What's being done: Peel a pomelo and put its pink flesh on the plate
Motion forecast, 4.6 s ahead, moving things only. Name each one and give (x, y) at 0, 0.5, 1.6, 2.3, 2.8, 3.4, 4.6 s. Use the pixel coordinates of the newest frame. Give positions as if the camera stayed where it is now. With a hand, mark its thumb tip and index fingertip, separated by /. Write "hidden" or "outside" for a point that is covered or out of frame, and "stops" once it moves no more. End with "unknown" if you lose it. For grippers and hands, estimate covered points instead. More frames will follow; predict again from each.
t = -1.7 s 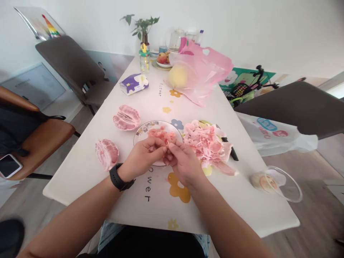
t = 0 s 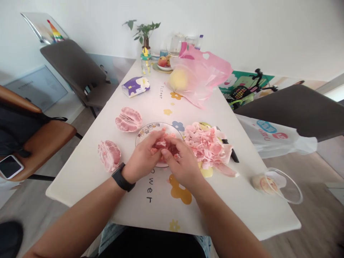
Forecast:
pink pomelo segment: (161, 145) (165, 145) (168, 147) (168, 150) (159, 143) (155, 136) (163, 147)
small chunk of pink pomelo flesh: hidden hidden hidden (171, 147) (177, 143) (172, 141) hidden
left hand: (162, 148)/(166, 132) (164, 148)/(171, 137) (164, 150)/(167, 143) (168, 157)/(163, 150) (161, 148)/(159, 140) (157, 141)/(152, 133) (164, 149)/(166, 142)
right hand: (164, 149)/(162, 141) (165, 149)/(164, 139) (168, 151)/(169, 148) (172, 145)/(171, 145) (180, 143)/(178, 137) (172, 141)/(173, 140) (166, 143)/(168, 149)

